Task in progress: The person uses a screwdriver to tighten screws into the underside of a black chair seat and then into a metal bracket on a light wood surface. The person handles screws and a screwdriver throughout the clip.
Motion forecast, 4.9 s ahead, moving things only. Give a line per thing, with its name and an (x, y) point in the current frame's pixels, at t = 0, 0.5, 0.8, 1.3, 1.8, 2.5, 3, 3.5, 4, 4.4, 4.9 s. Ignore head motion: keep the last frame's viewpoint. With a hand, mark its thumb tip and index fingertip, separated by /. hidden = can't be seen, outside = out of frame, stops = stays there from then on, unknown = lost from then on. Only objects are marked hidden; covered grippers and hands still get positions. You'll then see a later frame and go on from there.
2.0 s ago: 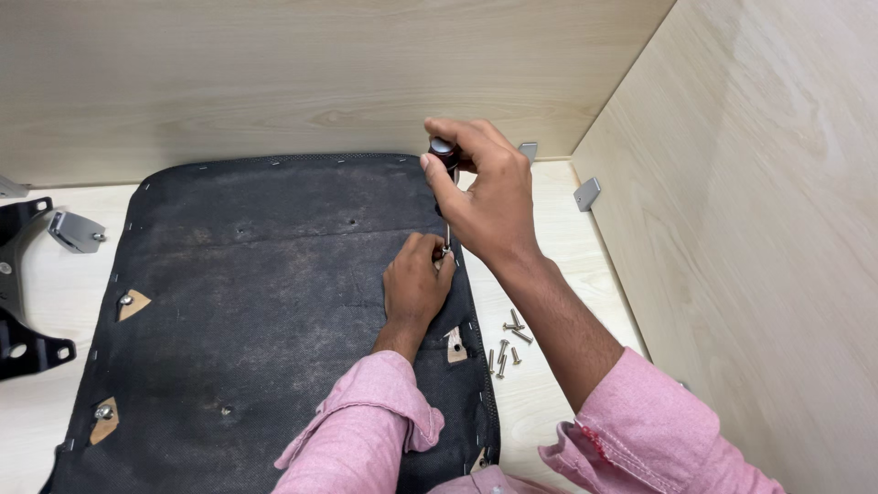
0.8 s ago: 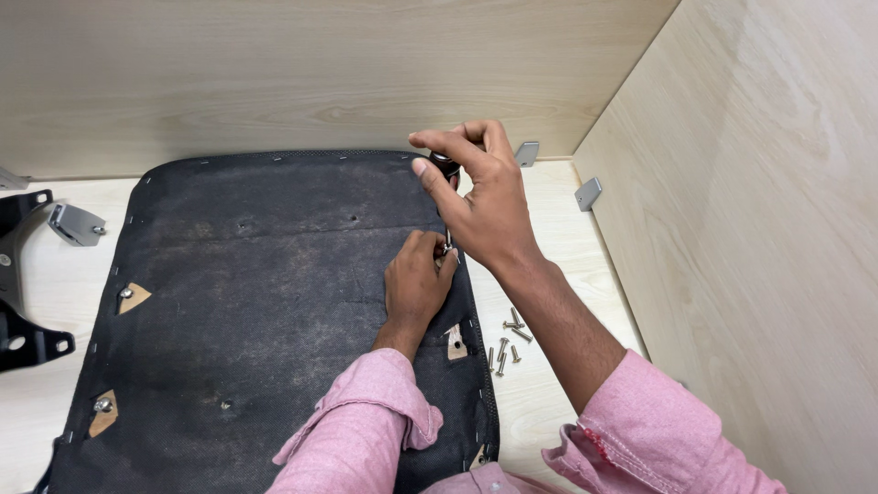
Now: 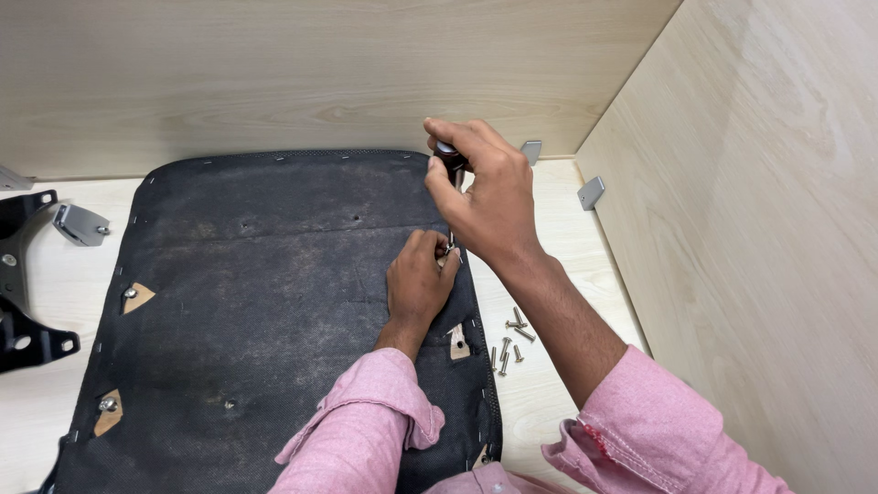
right hand: (436, 160)/(427, 124) (430, 170)/(422, 126) (430, 175)/(431, 136) (436, 170)/(439, 136) (457, 157)/(443, 125) (440, 163)/(439, 129) (450, 162)/(452, 130) (454, 159)/(446, 127) (448, 162)/(433, 129) (434, 162)/(432, 126) (430, 170)/(421, 131)

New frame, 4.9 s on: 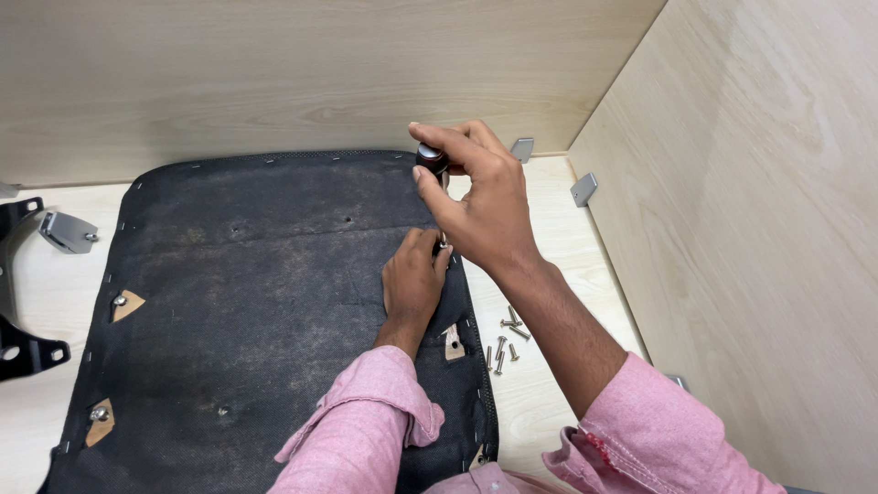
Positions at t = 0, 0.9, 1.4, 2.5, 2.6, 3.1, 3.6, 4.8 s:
red and black screwdriver: (438, 189) (444, 194) (445, 189) (438, 193) (441, 193) (448, 189) (450, 195) (456, 200)
right hand: (424, 169)/(413, 129) (419, 168)/(424, 132) (423, 163)/(418, 135) (418, 179)/(413, 141) (428, 179)/(415, 141) (430, 170)/(422, 130) (431, 173)/(428, 125) (443, 186)/(432, 148)

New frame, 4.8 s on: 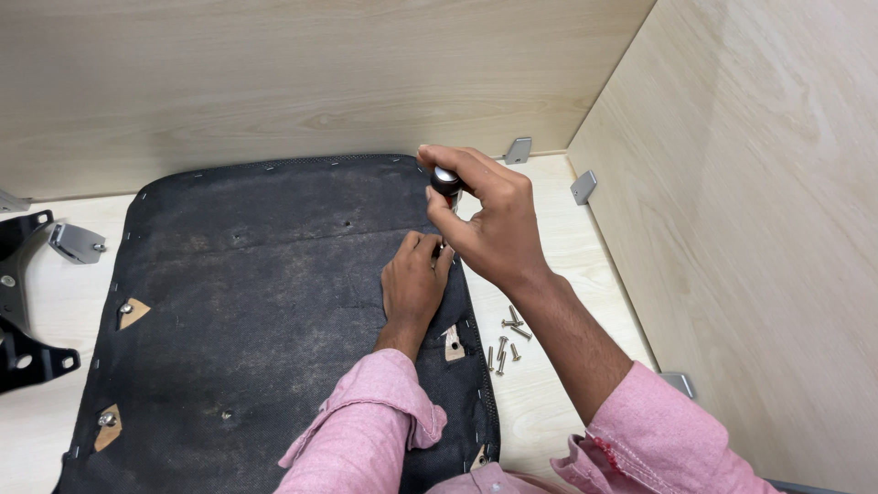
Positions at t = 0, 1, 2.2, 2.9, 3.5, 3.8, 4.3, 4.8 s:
red and black screwdriver: (447, 203) (437, 201) (417, 216) (435, 204) (445, 208) (437, 206) (436, 196) (427, 207)
right hand: (435, 190)/(422, 153) (417, 184)/(422, 118) (387, 212)/(374, 183) (420, 195)/(412, 147) (440, 178)/(439, 132) (433, 185)/(419, 138) (431, 182)/(410, 135) (407, 196)/(397, 142)

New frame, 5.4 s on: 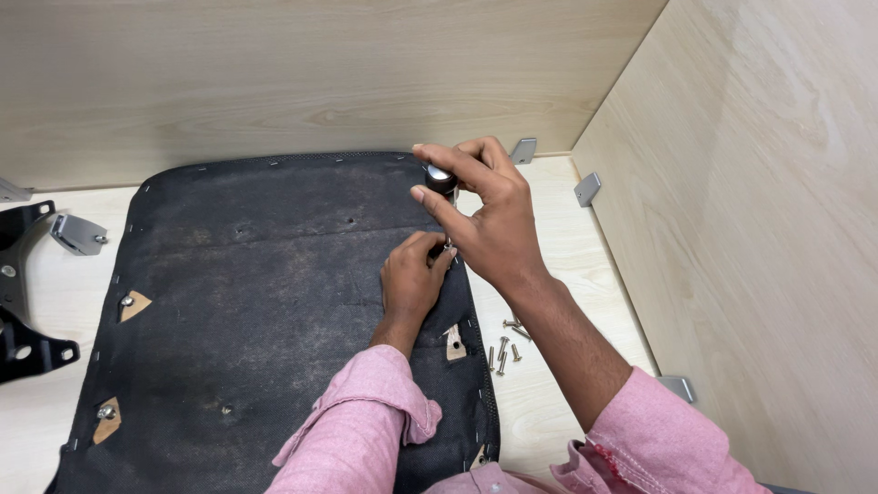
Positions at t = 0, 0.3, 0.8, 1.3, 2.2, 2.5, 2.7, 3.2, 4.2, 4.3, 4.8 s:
right hand: (416, 194)/(416, 154) (426, 193)/(424, 150) (447, 183)/(436, 136) (433, 182)/(435, 143) (431, 179)/(430, 136) (434, 185)/(421, 133) (419, 195)/(408, 156) (428, 197)/(416, 155) (423, 189)/(426, 150) (428, 193)/(422, 158) (427, 197)/(424, 152)

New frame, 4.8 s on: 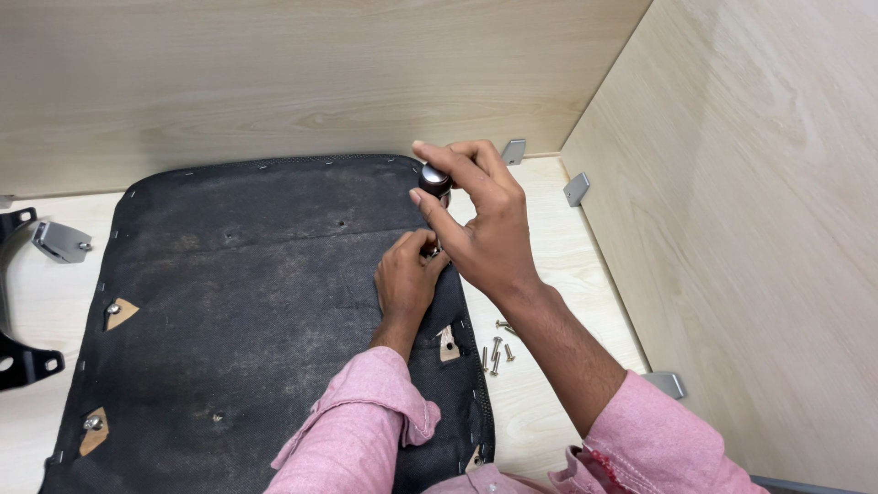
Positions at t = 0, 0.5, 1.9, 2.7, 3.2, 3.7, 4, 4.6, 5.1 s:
red and black screwdriver: (440, 203) (426, 213) (442, 204) (437, 206) (430, 207) (424, 216) (440, 206) (501, 203) (516, 236)
right hand: (420, 197)/(417, 151) (400, 204)/(394, 172) (428, 186)/(411, 153) (420, 195)/(410, 156) (401, 198)/(405, 163) (408, 208)/(390, 170) (426, 198)/(410, 172) (541, 161)/(546, 145) (583, 225)/(573, 234)

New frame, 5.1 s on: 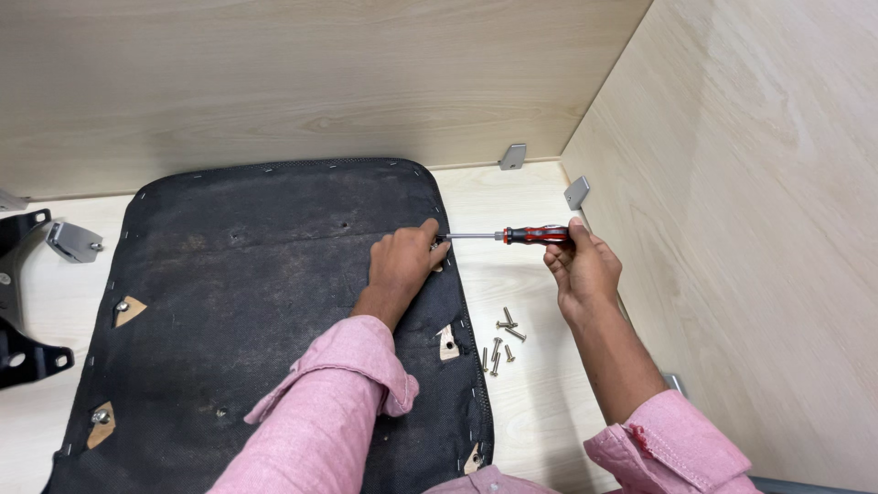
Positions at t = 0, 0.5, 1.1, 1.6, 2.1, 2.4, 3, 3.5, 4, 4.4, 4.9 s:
red and black screwdriver: (510, 236) (512, 223) (504, 229) (495, 232) (495, 239) (495, 235) (547, 231) (535, 247) (527, 256) (516, 268) (513, 276)
silver screw: (438, 242) hidden hidden hidden hidden hidden (481, 261) (491, 277) (488, 283) (491, 298) (492, 306)
left hand: (448, 244)/(431, 247) (442, 242)/(420, 238) (442, 253)/(447, 244) (443, 253)/(440, 244) (450, 250)/(432, 250) (450, 236)/(437, 250) (484, 250)/(480, 250) (490, 268)/(487, 263) (465, 271)/(470, 252) (461, 273)/(466, 249) (462, 275)/(469, 256)
right hand: (576, 224)/(567, 232) (565, 235)/(557, 241) (556, 235)/(554, 245) (549, 238)/(547, 247) (548, 240)/(547, 251) (549, 237)/(548, 248) (508, 257)/(521, 257) (493, 280)/(516, 282) (488, 295)/(510, 296) (495, 308)/(504, 311) (495, 313)/(505, 317)

